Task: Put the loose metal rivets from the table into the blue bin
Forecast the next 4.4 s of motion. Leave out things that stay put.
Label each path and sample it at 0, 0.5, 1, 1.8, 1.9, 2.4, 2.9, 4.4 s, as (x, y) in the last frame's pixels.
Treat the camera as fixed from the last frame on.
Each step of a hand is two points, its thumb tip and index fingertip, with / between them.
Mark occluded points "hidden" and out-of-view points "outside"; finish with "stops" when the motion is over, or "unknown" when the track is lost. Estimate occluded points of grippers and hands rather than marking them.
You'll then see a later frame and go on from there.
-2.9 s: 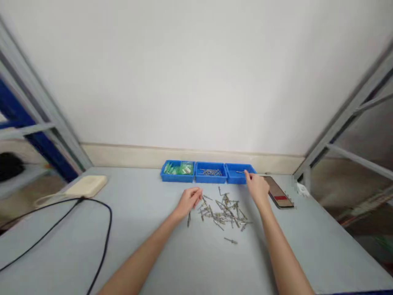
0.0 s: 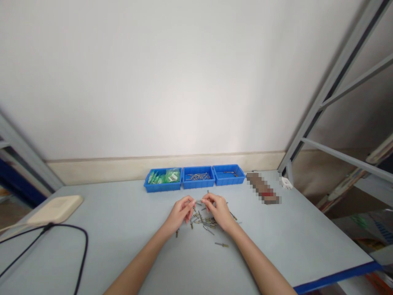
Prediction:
left hand: (196, 201)/(193, 209) (197, 201)/(193, 210) (196, 201)/(192, 213) (195, 200)/(191, 214) (192, 197)/(191, 212) (189, 196)/(190, 209) (191, 198)/(190, 212) (196, 202)/(193, 209)
right hand: (203, 199)/(202, 206) (202, 202)/(203, 208) (202, 202)/(204, 212) (202, 204)/(204, 212) (207, 195)/(208, 202) (214, 192)/(218, 193) (208, 204)/(206, 201) (201, 203)/(202, 205)

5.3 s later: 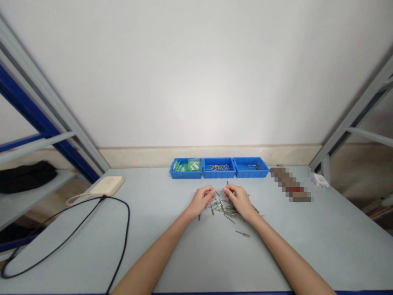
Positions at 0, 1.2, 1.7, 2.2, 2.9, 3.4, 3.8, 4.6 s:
metal rivet: (220, 190) (218, 189) (219, 190) (249, 165) hidden hidden hidden hidden
left hand: (217, 189)/(212, 198) (216, 189)/(213, 197) (215, 186)/(212, 197) (206, 181)/(209, 191) (212, 186)/(213, 195) (216, 190)/(213, 199) (216, 189)/(212, 196) (217, 190)/(215, 196)
right hand: (224, 188)/(227, 199) (223, 190)/(222, 194) (223, 190)/(223, 197) (251, 165)/(253, 171) (227, 190)/(226, 191) (220, 192)/(220, 192) (222, 189)/(224, 197) (222, 190)/(223, 195)

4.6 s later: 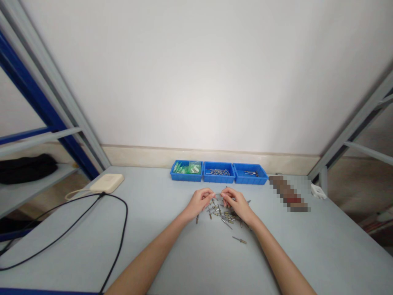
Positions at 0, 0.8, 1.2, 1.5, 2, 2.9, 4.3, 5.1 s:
left hand: (216, 194)/(214, 200) (216, 193)/(213, 201) (215, 193)/(211, 202) (216, 194)/(210, 203) (212, 188)/(212, 199) (211, 189)/(211, 199) (212, 189)/(206, 201) (212, 189)/(209, 196)

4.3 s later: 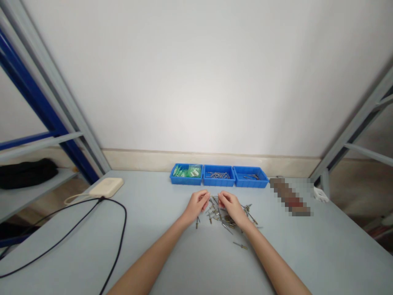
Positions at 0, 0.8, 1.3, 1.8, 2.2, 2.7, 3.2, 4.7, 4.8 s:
metal rivet: (215, 196) (214, 192) (214, 195) (236, 177) hidden hidden hidden hidden hidden
left hand: (211, 192)/(206, 204) (211, 192)/(209, 200) (211, 191)/(208, 200) (199, 185)/(207, 200) (202, 185)/(207, 200) (212, 195)/(211, 198) (211, 193)/(208, 203) (212, 193)/(208, 203) (213, 195)/(211, 201)
right hand: (218, 193)/(220, 204) (219, 194)/(217, 199) (217, 195)/(216, 200) (238, 178)/(236, 182) (219, 194)/(221, 194) (220, 195)/(218, 199) (215, 198)/(214, 202) (219, 194)/(219, 201) (219, 193)/(218, 198)

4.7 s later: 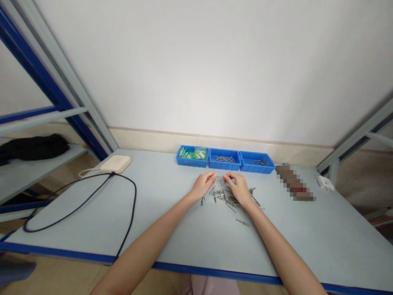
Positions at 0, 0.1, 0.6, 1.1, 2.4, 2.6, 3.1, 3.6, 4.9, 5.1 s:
metal rivet: (220, 177) (221, 176) (220, 176) (247, 155) hidden hidden hidden hidden hidden hidden
left hand: (218, 175)/(213, 184) (219, 176)/(216, 182) (218, 174)/(215, 182) (209, 167)/(211, 178) (219, 177)/(216, 183) stops
right hand: (224, 176)/(223, 183) (224, 176)/(223, 180) (223, 176)/(222, 180) (250, 154)/(249, 162) (224, 179)/(222, 180) (223, 181)/(222, 184) (227, 177)/(229, 187) (226, 178)/(226, 184) (226, 178)/(229, 190) (226, 178)/(225, 187)

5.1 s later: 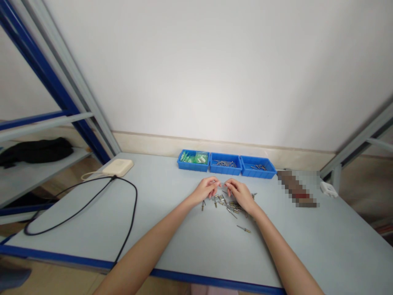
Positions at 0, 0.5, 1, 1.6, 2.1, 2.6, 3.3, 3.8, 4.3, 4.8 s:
metal rivet: (223, 184) (241, 167) hidden hidden hidden hidden hidden hidden hidden hidden
left hand: (222, 183)/(219, 188) (216, 175)/(216, 186) (214, 174)/(214, 184) (219, 182)/(217, 191) (221, 185)/(216, 193) (221, 184)/(217, 190) (222, 184)/(218, 191) (222, 185)/(217, 192) (221, 184)/(216, 193) (215, 176)/(216, 187)
right hand: (227, 183)/(226, 191) (245, 164)/(242, 176) (231, 189)/(234, 187) (227, 193)/(227, 194) (225, 188)/(225, 188) (227, 186)/(225, 189) (229, 186)/(228, 192) (229, 186)/(230, 197) (228, 186)/(229, 196) (249, 169)/(252, 170)

